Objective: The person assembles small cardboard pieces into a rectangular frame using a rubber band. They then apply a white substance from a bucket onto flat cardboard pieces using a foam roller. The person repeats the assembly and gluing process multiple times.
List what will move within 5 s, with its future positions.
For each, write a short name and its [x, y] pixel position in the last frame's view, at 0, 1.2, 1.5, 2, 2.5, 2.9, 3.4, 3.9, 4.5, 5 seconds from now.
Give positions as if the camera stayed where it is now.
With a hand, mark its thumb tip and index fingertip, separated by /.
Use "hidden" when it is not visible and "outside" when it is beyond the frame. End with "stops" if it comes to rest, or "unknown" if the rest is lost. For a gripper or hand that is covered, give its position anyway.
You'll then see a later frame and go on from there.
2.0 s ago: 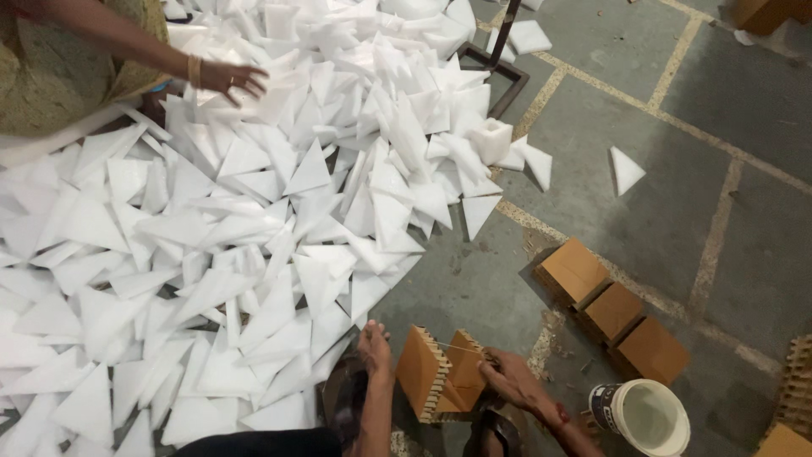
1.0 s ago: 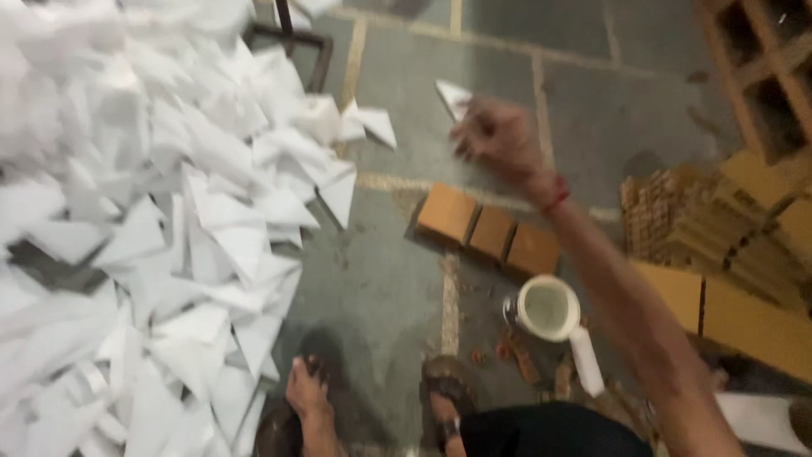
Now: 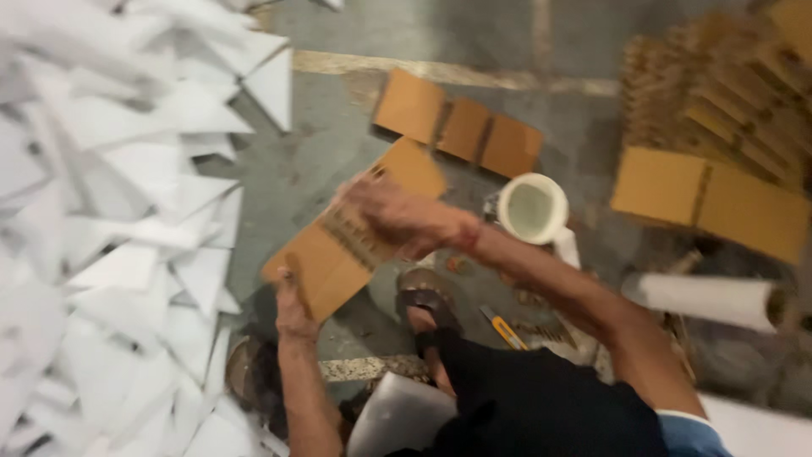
flat three-panel honeycomb cardboard strip: [359, 226] [355, 235] [354, 237] [352, 235] [355, 243] [356, 242] [359, 250] [372, 262] [355, 236] [353, 245]
white foam applicator stick: [568, 260] [576, 220] [533, 207] [588, 213] [530, 231] [447, 265] [405, 211] [427, 191] [452, 270] [436, 272]
left hand: [281, 275]/[301, 257] [280, 288]/[297, 264] [278, 302]/[298, 269] [266, 315]/[297, 268] [315, 317]/[313, 285] [323, 321]/[320, 289] [335, 329]/[331, 299] [344, 330]/[343, 303] [319, 321]/[318, 293] [317, 326]/[316, 295]
right hand: [391, 250]/[345, 196] [565, 223]/[575, 214] [520, 215]/[528, 203] [591, 209]/[585, 212] [537, 230]/[526, 225] [418, 273]/[421, 247] [372, 226]/[374, 218] [387, 204]/[392, 195] [423, 285]/[425, 268] [412, 292]/[414, 273]

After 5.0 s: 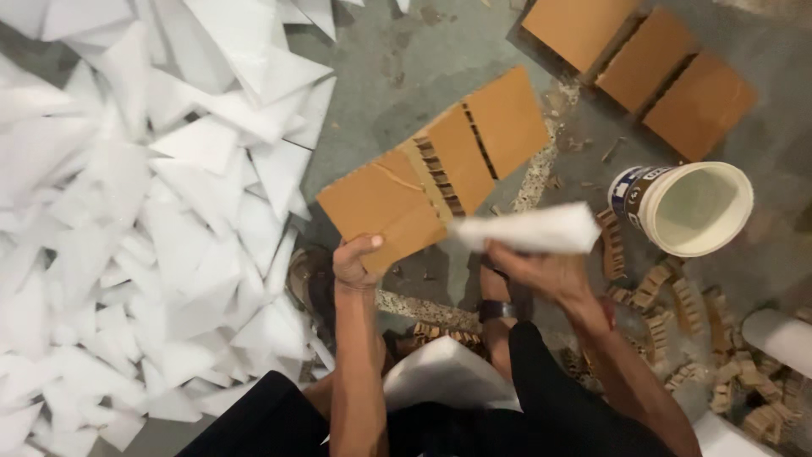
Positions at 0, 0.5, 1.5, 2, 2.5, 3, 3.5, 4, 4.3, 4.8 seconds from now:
flat three-panel honeycomb cardboard strip: [438, 165] [430, 153] [428, 148] [426, 146] [422, 145] [424, 147] [426, 147] [425, 139] [427, 148] [421, 141]
white foam applicator stick: [527, 231] [531, 235] [436, 215] [407, 190] [382, 135] [436, 203] [390, 135] [431, 163] [396, 152] [425, 178]
left hand: [374, 242]/[380, 206] [369, 227]/[370, 202] [382, 203]/[351, 207] [382, 203]/[359, 209] [380, 203]/[354, 207] stops
right hand: [491, 248]/[500, 224] [498, 231]/[500, 221] [423, 224]/[409, 214] [383, 187]/[385, 176] [361, 155]/[367, 146] [412, 218]/[412, 205] [378, 157]/[378, 148] [403, 187]/[404, 173] [377, 170]/[372, 158] [392, 196]/[389, 181]

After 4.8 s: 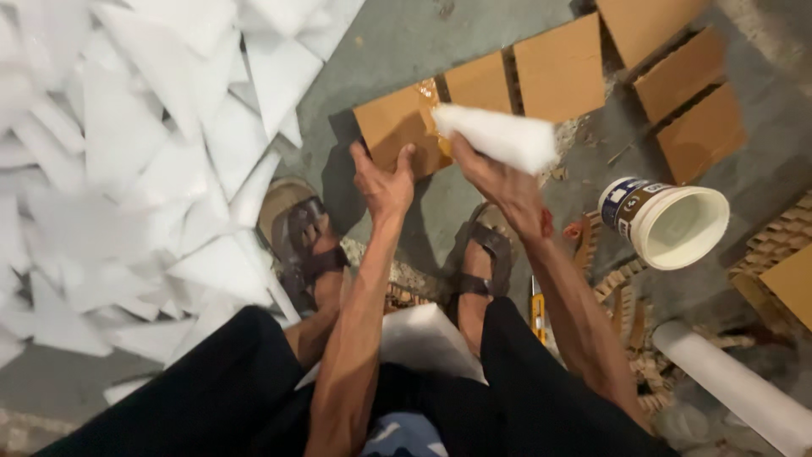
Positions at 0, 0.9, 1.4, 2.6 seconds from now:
flat three-panel honeycomb cardboard strip: [480, 94] [467, 122] [469, 136] [486, 136]
white foam applicator stick: [496, 136] [716, 335] [703, 268] [736, 279]
left hand: [409, 146]/[373, 142] [392, 149]/[365, 136] [396, 147]/[382, 120] [487, 205]/[495, 180]
right hand: [451, 143]/[452, 126] [670, 289]/[684, 282] [679, 256]/[694, 253] [704, 274]/[698, 267]

